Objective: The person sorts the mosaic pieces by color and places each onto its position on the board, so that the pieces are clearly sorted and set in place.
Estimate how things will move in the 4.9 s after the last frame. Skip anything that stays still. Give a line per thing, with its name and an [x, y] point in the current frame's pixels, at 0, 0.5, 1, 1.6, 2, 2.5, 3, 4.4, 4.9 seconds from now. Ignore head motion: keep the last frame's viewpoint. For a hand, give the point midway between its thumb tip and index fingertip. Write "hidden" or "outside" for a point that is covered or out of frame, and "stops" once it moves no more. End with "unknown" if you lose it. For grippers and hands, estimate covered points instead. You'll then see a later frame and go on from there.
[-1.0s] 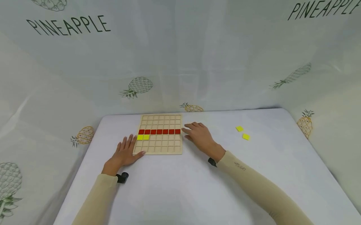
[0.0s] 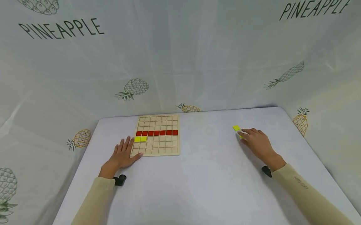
right hand: [243, 138] [244, 139] [243, 141] [240, 140] [227, 138] [206, 137] [178, 139] [148, 140] [147, 140]

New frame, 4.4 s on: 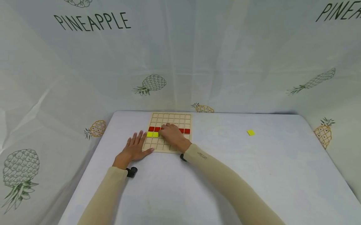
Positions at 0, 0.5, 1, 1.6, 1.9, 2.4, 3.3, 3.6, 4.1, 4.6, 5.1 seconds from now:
yellow square mosaic tile: [251, 133] [251, 133] [251, 133] [251, 133] [251, 133] [251, 133] [251, 134] [251, 134] [246, 134] [241, 134] [236, 134]
right hand: [160, 136] [160, 137] [161, 137] [166, 141] [176, 139] [211, 134] [253, 136] [255, 136] [254, 137] [255, 138] [239, 135]

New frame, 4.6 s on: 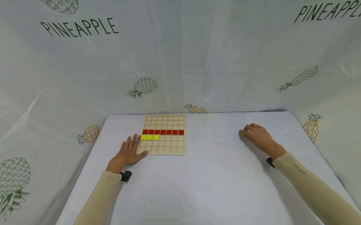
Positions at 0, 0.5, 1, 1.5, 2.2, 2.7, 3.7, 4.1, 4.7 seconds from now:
yellow square mosaic tile: [233, 132] [228, 132] [198, 132] [174, 133] hidden hidden hidden [161, 137] [163, 137]
right hand: [246, 136] [231, 134] [201, 135] [177, 138] [163, 138] [162, 139] [163, 140] [165, 142] [176, 141]

